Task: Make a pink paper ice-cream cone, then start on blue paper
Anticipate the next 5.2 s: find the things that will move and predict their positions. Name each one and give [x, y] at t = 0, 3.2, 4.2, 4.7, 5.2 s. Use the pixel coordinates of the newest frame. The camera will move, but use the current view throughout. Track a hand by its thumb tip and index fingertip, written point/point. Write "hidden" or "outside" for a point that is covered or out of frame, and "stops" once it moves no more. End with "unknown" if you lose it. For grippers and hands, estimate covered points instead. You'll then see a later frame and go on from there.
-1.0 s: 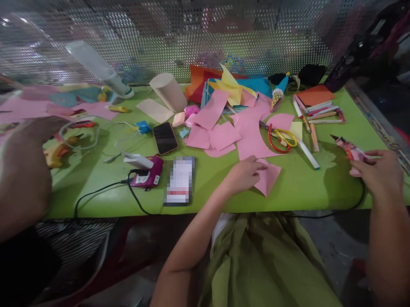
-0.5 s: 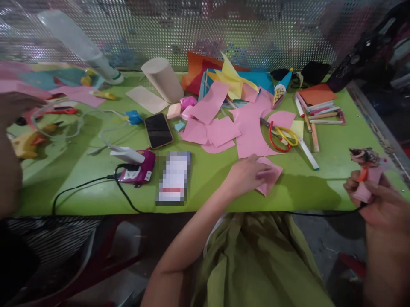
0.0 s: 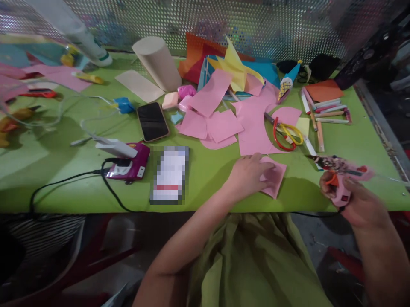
pink hot glue gun: [341, 173] [323, 187] [323, 190] stops
right hand: [339, 176]/[330, 176] [314, 194]/[324, 210] [313, 197]/[323, 212] [314, 198]/[324, 216] [312, 200]/[325, 219]

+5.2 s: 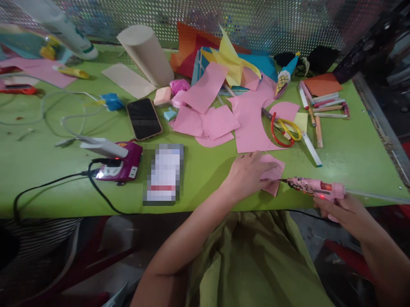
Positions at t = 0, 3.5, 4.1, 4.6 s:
pink hot glue gun: [322, 189] [321, 188] [322, 176] [323, 175]
right hand: [311, 197]/[324, 216] [310, 196]/[326, 216] [311, 183]/[325, 202] [311, 183]/[324, 200]

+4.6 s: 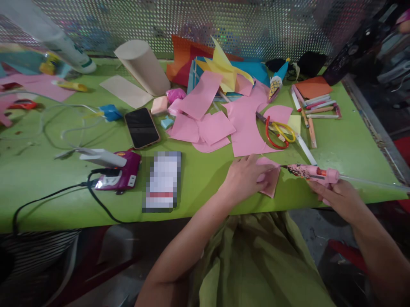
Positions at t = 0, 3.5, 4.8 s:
pink hot glue gun: [318, 175] [319, 176] [357, 152]
pink paper cone with grid pattern: [268, 176] [268, 176] [254, 140]
left hand: [267, 181]/[273, 167] [265, 182]/[273, 167] [249, 141]/[244, 134]

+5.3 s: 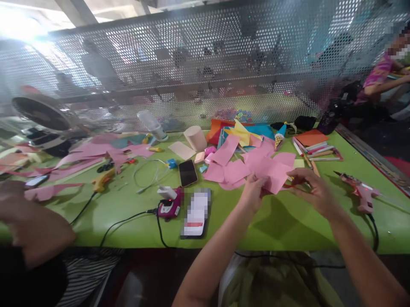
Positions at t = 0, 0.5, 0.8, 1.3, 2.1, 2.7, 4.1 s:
pink paper cone with grid pattern: [272, 175] [281, 178] [278, 175] [279, 177] [279, 178] [276, 182] [276, 178]
left hand: [271, 176]/[265, 174] [279, 177]/[283, 176] [281, 179]/[277, 180] [277, 179]/[275, 184] [278, 181]/[276, 184] [272, 180]/[271, 178] [284, 184]/[274, 181]
right hand: [290, 188]/[288, 176] [286, 176]/[290, 177] [285, 180]/[291, 172] [286, 183]/[284, 173] [285, 184]/[285, 174] [282, 186]/[281, 179] [285, 181]/[290, 171]

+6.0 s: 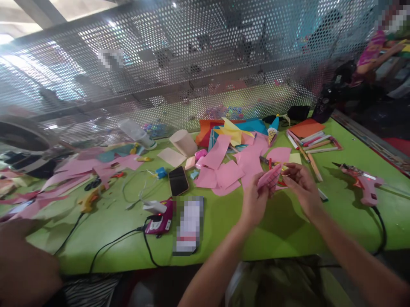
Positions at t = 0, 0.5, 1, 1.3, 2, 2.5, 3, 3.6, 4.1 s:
pink paper cone with grid pattern: [270, 177] [274, 184] [273, 180] [272, 180] [273, 183] [272, 184] [270, 186] stops
left hand: [270, 185]/[270, 175] [274, 187]/[273, 180] [267, 184]/[264, 171] [269, 188]/[261, 170] [262, 189]/[271, 184] [260, 187]/[264, 184] [260, 187]/[253, 169] [262, 186]/[264, 182] [261, 189]/[267, 182]
right hand: [284, 178]/[285, 167] [283, 179]/[283, 172] [287, 176]/[289, 171] [286, 176]/[288, 172] [285, 179]/[287, 174] [285, 181]/[286, 174] [284, 182]/[286, 176] stops

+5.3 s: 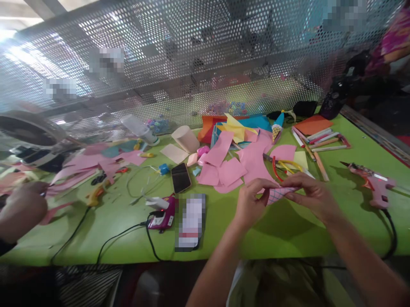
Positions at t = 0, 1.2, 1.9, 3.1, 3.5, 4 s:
right hand: [285, 194]/[283, 185] [289, 191]/[290, 184] [297, 184]/[299, 183] [291, 188]/[292, 189] [289, 191]/[288, 189] [288, 192]/[286, 189]

